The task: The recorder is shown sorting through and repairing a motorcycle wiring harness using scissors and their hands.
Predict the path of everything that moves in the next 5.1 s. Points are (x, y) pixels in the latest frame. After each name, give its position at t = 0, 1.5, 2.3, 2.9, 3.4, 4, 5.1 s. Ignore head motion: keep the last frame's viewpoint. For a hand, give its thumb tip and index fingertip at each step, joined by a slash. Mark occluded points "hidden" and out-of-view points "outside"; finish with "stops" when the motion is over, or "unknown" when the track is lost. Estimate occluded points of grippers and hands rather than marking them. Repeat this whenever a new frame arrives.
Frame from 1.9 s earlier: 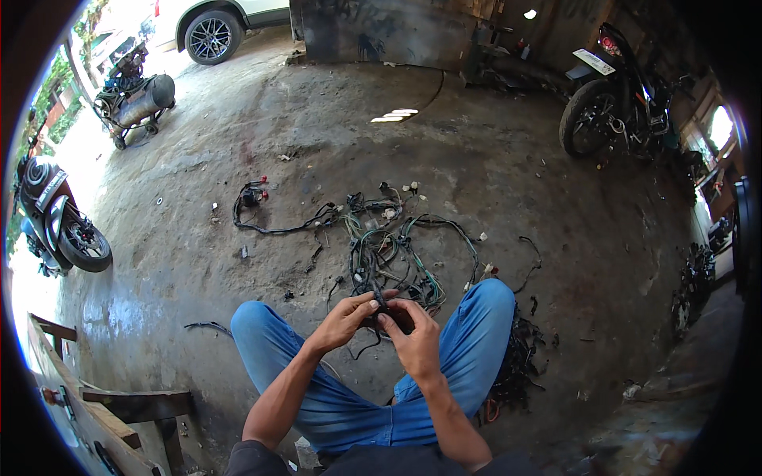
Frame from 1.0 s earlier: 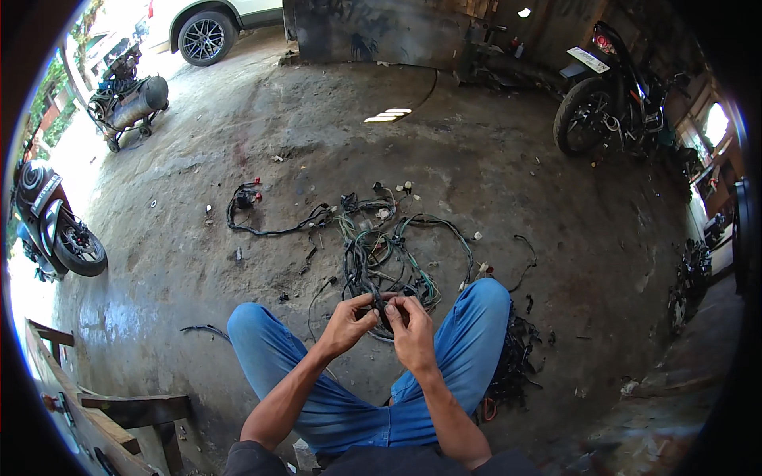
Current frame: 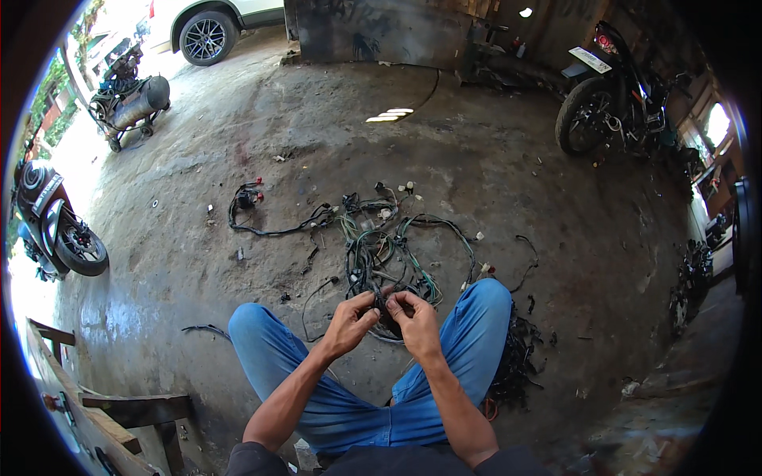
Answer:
left hand: (374, 316)/(387, 298) (377, 305)/(385, 289) (370, 296)/(377, 287) (331, 244)/(336, 254) (343, 244)/(349, 252) (349, 252)/(364, 263) (356, 266)/(359, 277)
right hand: (388, 302)/(387, 304) (387, 290)/(383, 297) (384, 295)/(389, 289) (335, 278)/(342, 281) (353, 291)/(361, 291) (362, 275)/(364, 266) (377, 266)/(381, 267)

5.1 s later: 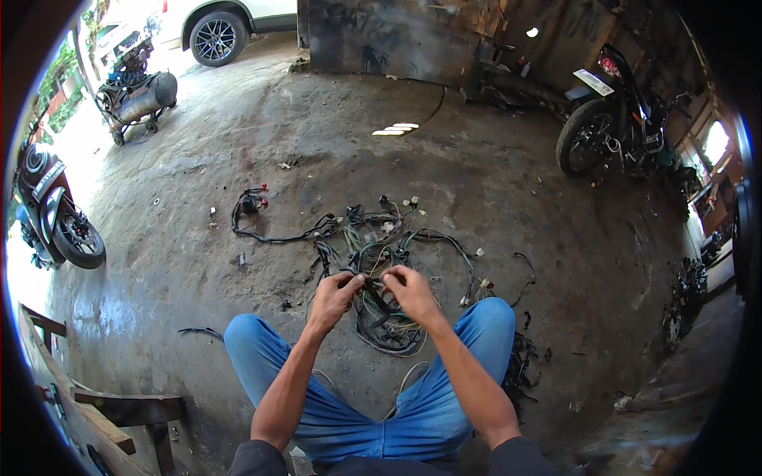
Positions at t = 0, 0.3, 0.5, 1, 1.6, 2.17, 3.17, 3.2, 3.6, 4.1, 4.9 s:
left hand: (362, 277)/(364, 288) (363, 276)/(368, 284) (365, 278)/(369, 285) (360, 273)/(361, 266) (356, 275)/(355, 267) (367, 288)/(362, 270) (363, 280)/(357, 261) (363, 281)/(357, 262) (360, 284)/(364, 285) (356, 279)/(361, 279) (353, 261)/(370, 262)
right hand: (383, 278)/(386, 279) (371, 283)/(377, 276) (374, 282)/(378, 275) (388, 309)/(393, 298) (376, 315)/(393, 297) (386, 317)/(391, 310) (371, 282)/(377, 283) (370, 281)/(376, 283) (365, 280)/(369, 290) (358, 286)/(363, 296) (437, 300)/(446, 277)

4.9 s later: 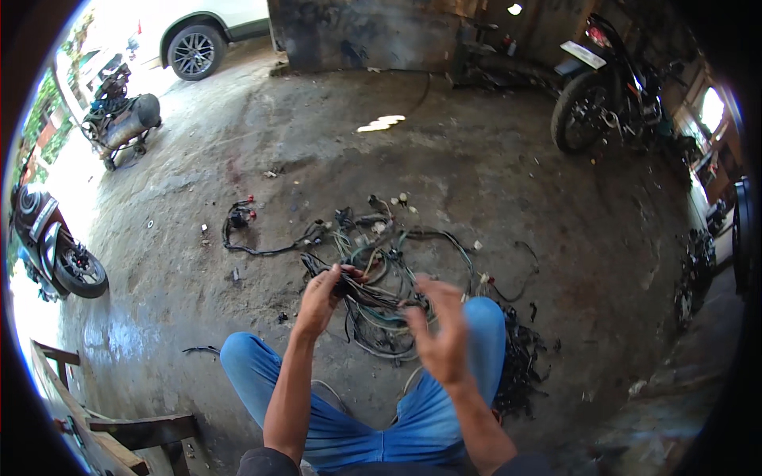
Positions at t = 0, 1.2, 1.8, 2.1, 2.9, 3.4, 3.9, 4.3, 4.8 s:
motorcycle wiring harness: (374, 273) (344, 271) stops
orange-handled scissors: hidden hidden (531, 372) (417, 382) (413, 371) (413, 370) (406, 364) (404, 364) (410, 370)
left hand: (334, 271)/(353, 269) (351, 306)/(373, 276) (358, 315)/(379, 282) (360, 318)/(378, 281) (358, 317)/(379, 285) (360, 317)/(388, 292) (366, 314)/(389, 318) (366, 315)/(387, 321) (372, 322)/(382, 330)
right hand: (424, 310)/(432, 284) (481, 422)/(486, 420) (547, 370)/(519, 366) (415, 381)/(398, 379) (402, 373)/(391, 374) (400, 374)/(389, 370) (404, 367)/(390, 369) (388, 364)/(387, 369) (403, 373)/(391, 379)

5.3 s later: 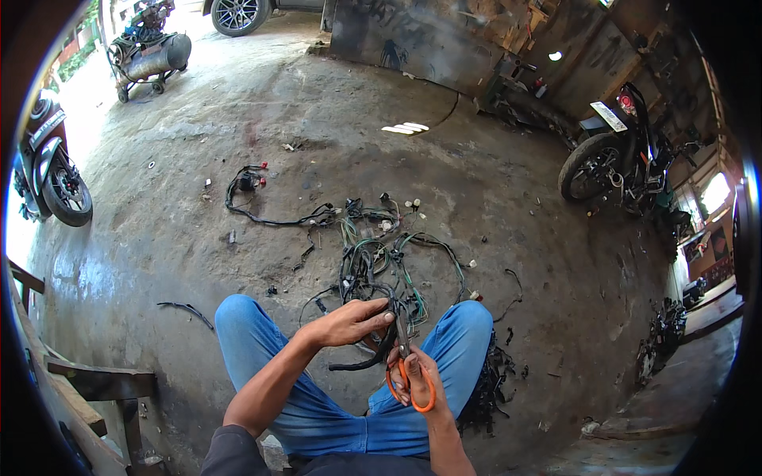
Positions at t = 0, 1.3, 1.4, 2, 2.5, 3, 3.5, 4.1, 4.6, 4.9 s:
motorcycle wiring harness: (374, 263) (381, 265) (385, 265) (378, 263) (383, 260) (385, 264) (385, 266) (381, 270) (381, 269) (389, 268)
orange-handled scissors: (406, 361) (462, 420) (457, 423) (458, 438) stops
left hand: (392, 314)/(380, 324) (388, 307)/(397, 302) (386, 308)/(396, 301) (357, 284)/(354, 274) (371, 291)/(377, 271) (369, 281)/(376, 285) (376, 294)/(382, 294) (379, 304)/(376, 315) (381, 305)/(378, 321) (378, 304)/(373, 307)
right hand: (415, 356)/(390, 363) (460, 420)/(465, 420) (459, 423)/(466, 419) (374, 308)/(381, 288) (394, 261)/(387, 274) (394, 270)/(398, 292) (401, 267)/(400, 285) (398, 262)/(395, 278) (392, 260)/(394, 274) (382, 283)/(382, 267)

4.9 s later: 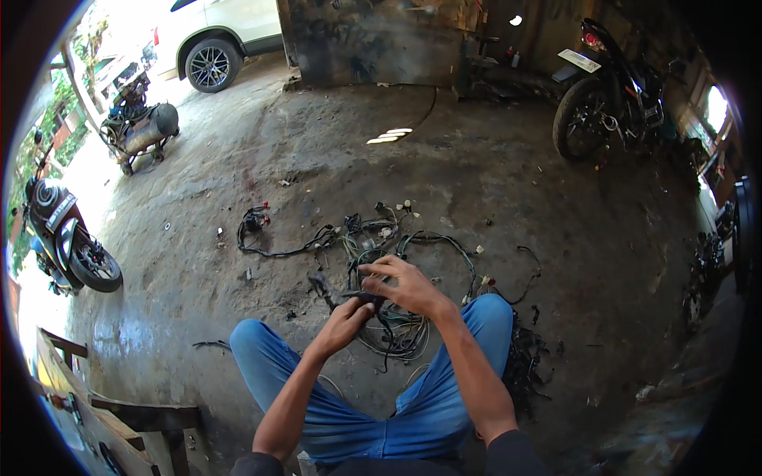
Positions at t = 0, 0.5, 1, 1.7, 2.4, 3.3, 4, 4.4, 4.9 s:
left hand: (371, 307)/(372, 311) (410, 287)/(404, 291) (382, 317)/(383, 328) (357, 288)/(367, 299) (358, 289)/(362, 302) (330, 274)/(340, 285) (333, 279)/(353, 288) (330, 283)/(345, 297) (331, 285)/(343, 295)
right hand: (365, 285)/(368, 272) (404, 227)/(400, 247) (457, 210)/(446, 227) (412, 254)/(416, 255) (369, 300)/(373, 301) (384, 324)/(384, 316) (496, 403)/(512, 396) (479, 426)/(499, 419) (490, 419)/(499, 423)

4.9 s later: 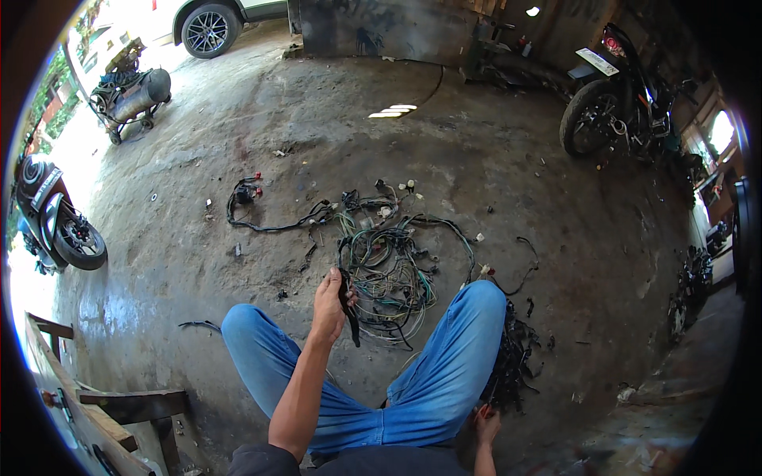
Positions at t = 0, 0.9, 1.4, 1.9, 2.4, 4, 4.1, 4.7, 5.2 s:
orange-handled scissors: (485, 409) (561, 401) (370, 358) (368, 346) (379, 340) (405, 358) (406, 357) (403, 354) (395, 338)
left hand: (334, 267)/(345, 278) (354, 272)/(360, 277) (357, 273)/(364, 273) (362, 273)/(369, 276) (361, 274)/(372, 278) (368, 297)/(376, 294) (372, 301)/(378, 298) (376, 298)/(374, 293) (374, 293)/(372, 286)
right hand: (480, 409)/(488, 413) (562, 359)/(538, 360) (391, 326)/(369, 356) (389, 318)/(366, 344) (386, 318)/(370, 345) (404, 347)/(383, 357) (407, 350)/(383, 358) (407, 342)/(383, 357) (390, 318)/(376, 343)

